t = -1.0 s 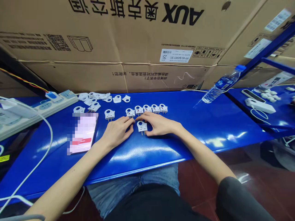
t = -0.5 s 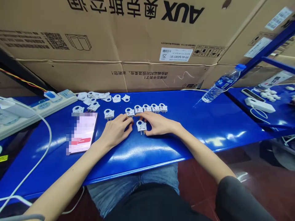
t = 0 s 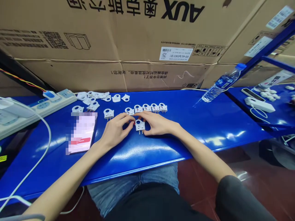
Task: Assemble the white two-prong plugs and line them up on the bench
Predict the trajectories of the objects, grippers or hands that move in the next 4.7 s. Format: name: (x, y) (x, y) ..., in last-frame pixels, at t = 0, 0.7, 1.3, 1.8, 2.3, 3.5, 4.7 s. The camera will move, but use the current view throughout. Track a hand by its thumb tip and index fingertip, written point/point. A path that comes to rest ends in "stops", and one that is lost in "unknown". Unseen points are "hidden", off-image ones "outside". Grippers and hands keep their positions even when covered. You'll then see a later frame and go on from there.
white two-prong plug: (140, 125) (138, 125) (138, 125) (138, 125) (138, 125) (138, 125) (138, 118)
small red insert: hidden (132, 122) (130, 120) (131, 120) (131, 116) (131, 116) (133, 115)
left hand: (133, 121)/(135, 122) (134, 121)/(134, 121) (134, 119)/(133, 119) (135, 119)/(134, 118) (132, 116)/(133, 114) (132, 117)/(131, 116) (131, 115)/(133, 113)
right hand: (144, 131)/(133, 116) (142, 131)/(132, 118) (141, 131)/(132, 119) (141, 130)/(133, 120) (141, 130)/(133, 119) (141, 130)/(133, 119) (143, 122)/(134, 111)

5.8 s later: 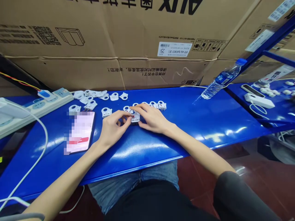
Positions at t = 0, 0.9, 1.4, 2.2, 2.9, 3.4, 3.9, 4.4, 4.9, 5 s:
white two-prong plug: (136, 117) (135, 117) (134, 114) (134, 114) (116, 112) stops
white two-prong plug: (106, 112) (106, 112) (106, 112) (106, 112) (108, 114) (108, 112) (109, 106) (133, 114) (134, 119) (133, 122)
left hand: (131, 117)/(132, 117) (131, 118)/(131, 116) (131, 118)/(131, 112) (130, 118)/(132, 115) (116, 114)/(115, 112) (106, 117)/(107, 109) (109, 111)/(108, 105) (131, 118)/(131, 116) (123, 117)/(125, 118) (120, 116)/(122, 118)
right hand: (141, 119)/(129, 109) (141, 119)/(130, 111) (140, 118)/(131, 107) (139, 118)/(132, 107) (137, 118)/(132, 113) (134, 126)/(129, 115) (135, 121)/(129, 109) (137, 120)/(129, 104) (138, 123)/(130, 108) (137, 127)/(128, 111)

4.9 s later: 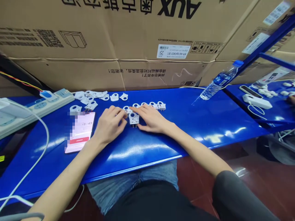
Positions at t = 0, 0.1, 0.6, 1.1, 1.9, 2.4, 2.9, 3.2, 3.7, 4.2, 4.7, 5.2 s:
white two-prong plug: (134, 118) (133, 122) (134, 126) (134, 126) (136, 123) (136, 121) (136, 117) (135, 117) (135, 118) (134, 119) (134, 118) (109, 116)
left hand: (123, 117)/(125, 118) (121, 116)/(122, 118) (121, 123)/(123, 124) (124, 125)/(126, 124) (130, 119)/(129, 117) (130, 116)/(132, 112) (131, 118)/(132, 116) (131, 118)/(132, 117) (132, 118)/(133, 117) (131, 118)/(132, 118) (133, 124)/(134, 121) (112, 120)/(111, 118)
right hand: (138, 123)/(130, 108) (137, 127)/(128, 111) (138, 131)/(129, 120) (138, 131)/(130, 119) (139, 128)/(132, 118) (140, 126)/(132, 115) (140, 122)/(133, 111) stops

